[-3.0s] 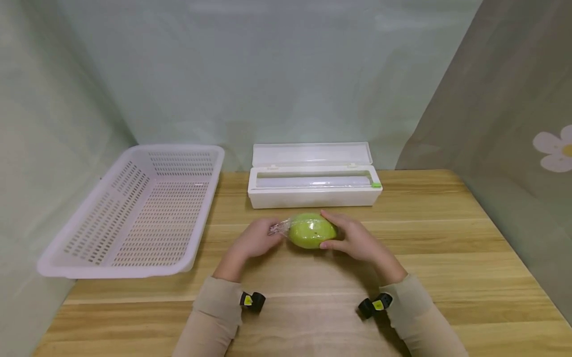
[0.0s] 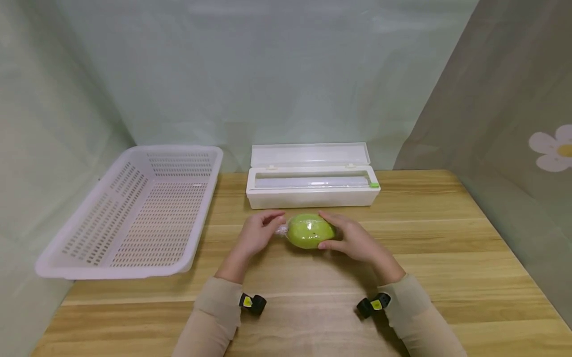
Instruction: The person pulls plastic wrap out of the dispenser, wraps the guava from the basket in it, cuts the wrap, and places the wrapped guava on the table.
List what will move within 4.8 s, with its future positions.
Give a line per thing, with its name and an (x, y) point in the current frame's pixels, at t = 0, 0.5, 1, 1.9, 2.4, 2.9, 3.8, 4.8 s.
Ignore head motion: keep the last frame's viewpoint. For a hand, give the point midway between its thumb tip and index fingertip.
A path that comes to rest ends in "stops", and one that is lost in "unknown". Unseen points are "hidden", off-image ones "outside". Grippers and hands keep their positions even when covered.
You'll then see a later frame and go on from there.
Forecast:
left hand: (275, 217) (273, 229) (274, 220) (276, 224) (278, 229) (290, 235) (292, 234) (292, 227)

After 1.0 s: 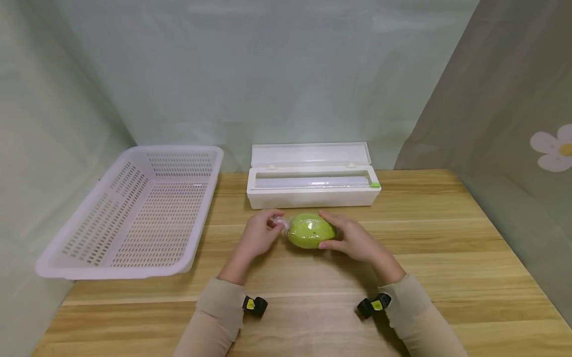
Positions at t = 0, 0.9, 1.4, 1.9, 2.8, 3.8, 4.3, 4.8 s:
left hand: (274, 220) (277, 224) (278, 229) (291, 235) (292, 234) (293, 227) stops

